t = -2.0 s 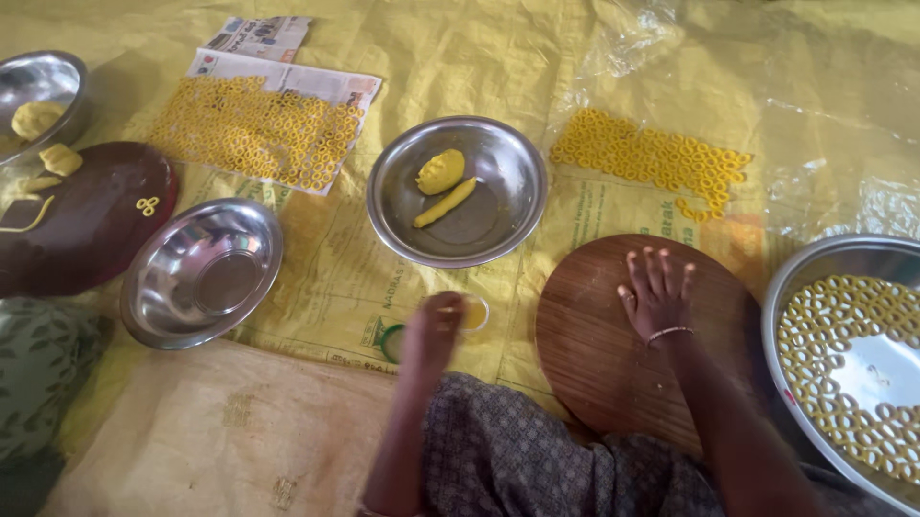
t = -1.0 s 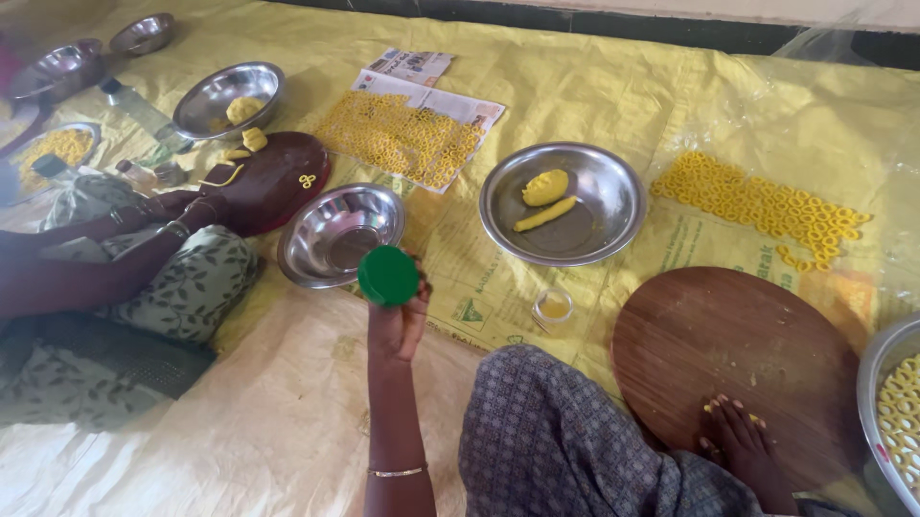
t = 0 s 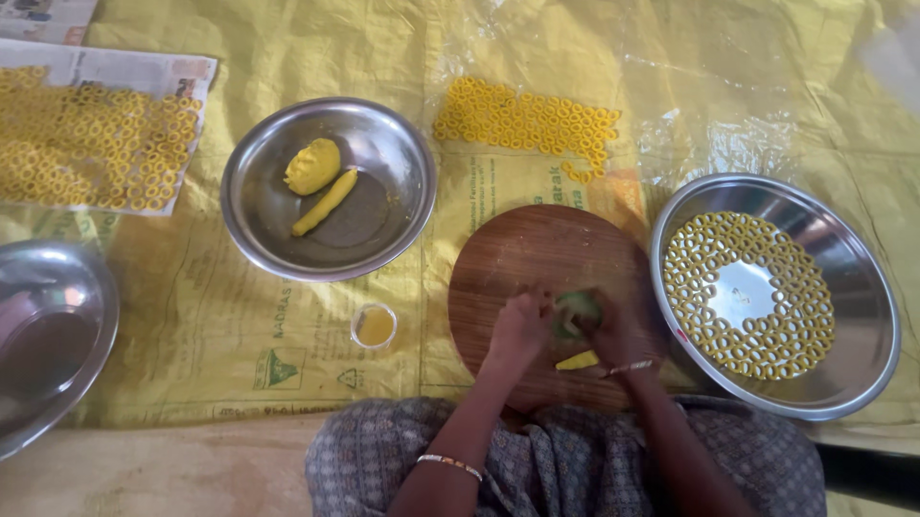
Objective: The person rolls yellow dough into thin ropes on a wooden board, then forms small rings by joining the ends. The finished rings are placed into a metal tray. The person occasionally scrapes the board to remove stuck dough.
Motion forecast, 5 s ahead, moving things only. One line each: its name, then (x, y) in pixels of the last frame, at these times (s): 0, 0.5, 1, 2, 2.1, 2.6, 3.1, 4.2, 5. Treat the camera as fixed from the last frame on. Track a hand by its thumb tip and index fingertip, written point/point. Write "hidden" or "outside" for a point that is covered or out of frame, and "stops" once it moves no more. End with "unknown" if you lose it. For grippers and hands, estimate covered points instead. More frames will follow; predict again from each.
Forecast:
green plastic lid: (574, 313) (606, 265) (603, 271) hidden hidden (605, 281) (599, 250) (591, 254) (588, 252)
right hand: (578, 311)/(586, 293) (616, 278)/(609, 260) (605, 282)/(604, 269) (599, 306)/(591, 288) (597, 303)/(591, 287) (606, 308)/(600, 278) (607, 267)/(595, 248) (596, 275)/(587, 252) (595, 264)/(585, 251)

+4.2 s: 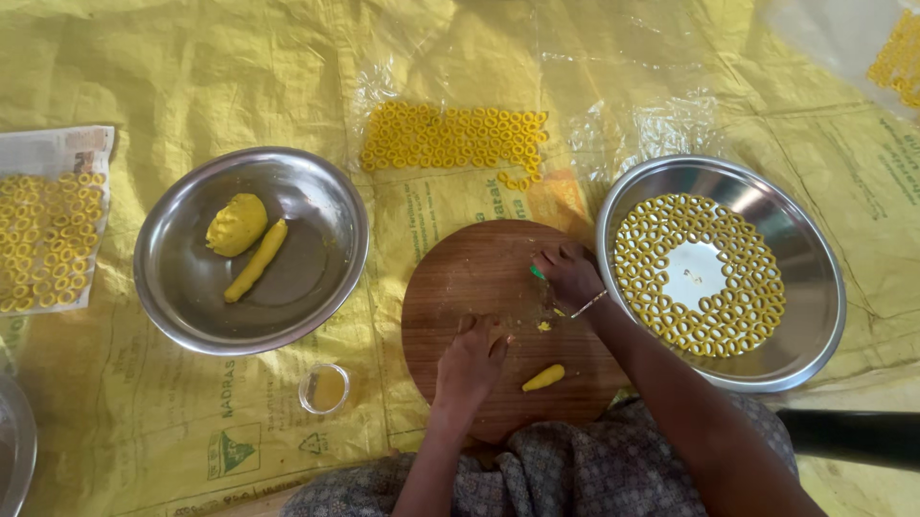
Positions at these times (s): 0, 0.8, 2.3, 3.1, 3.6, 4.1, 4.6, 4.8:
green plastic lid: (538, 271) (533, 270) (528, 290) (525, 302) (554, 264) (553, 324) (553, 263) (555, 288)
right hand: (550, 284)/(537, 263) (548, 274)/(535, 262) (539, 297)/(524, 287) (532, 306)/(524, 293) (567, 264)/(549, 250) (565, 326)/(545, 306) (563, 273)/(552, 255) (563, 295)/(553, 282)

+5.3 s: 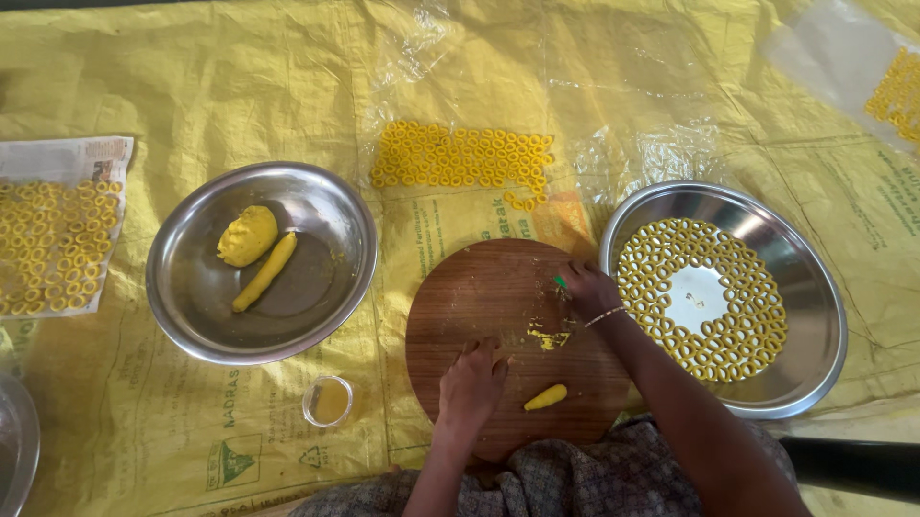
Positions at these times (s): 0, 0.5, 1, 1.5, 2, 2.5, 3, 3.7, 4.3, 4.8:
green plastic lid: (561, 283) (562, 290) (558, 303) (564, 298) (558, 300) (561, 333) (569, 319) (547, 353) (556, 352) (564, 318)
left hand: (508, 359)/(496, 345) (512, 360)/(499, 348) (514, 364)/(501, 350) (465, 420)/(437, 352) (460, 408)/(436, 355) (459, 405)/(434, 353) (613, 495)/(596, 482) (538, 443)/(509, 448) (453, 403)/(430, 363) (447, 410)/(429, 372)
right hand: (566, 299)/(563, 275) (566, 300)/(561, 282) (570, 310)/(559, 295) (576, 310)/(562, 286) (573, 309)/(559, 288) (579, 343)/(564, 323) (580, 323)/(576, 306) (555, 374)/(555, 345) (565, 360)/(562, 338) (579, 319)/(567, 305)

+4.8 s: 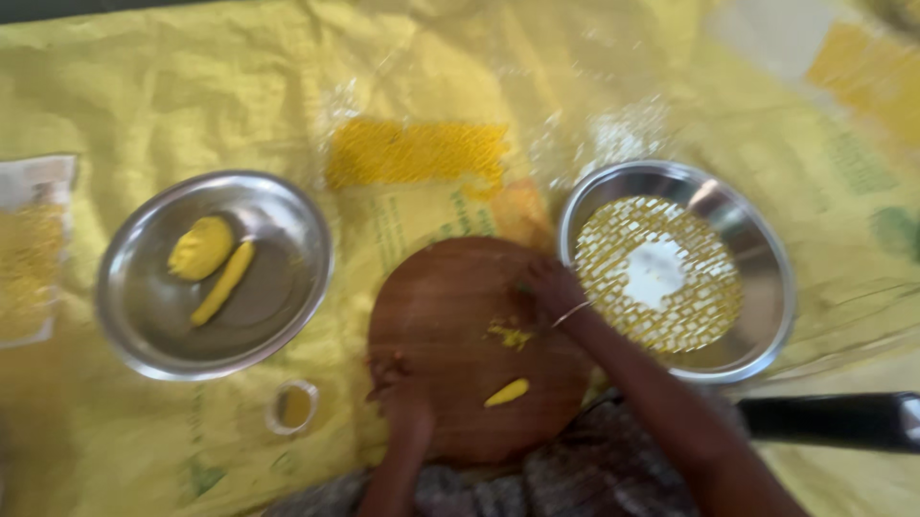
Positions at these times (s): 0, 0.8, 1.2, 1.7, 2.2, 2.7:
green plastic lid: (523, 292) (512, 311) (502, 342) (498, 266) (488, 264) (478, 340)
right hand: (538, 291)/(525, 278) (521, 318)/(513, 305) (512, 360)/(505, 335) (508, 275)/(502, 256) (497, 277)/(489, 258) (489, 349)/(475, 333)

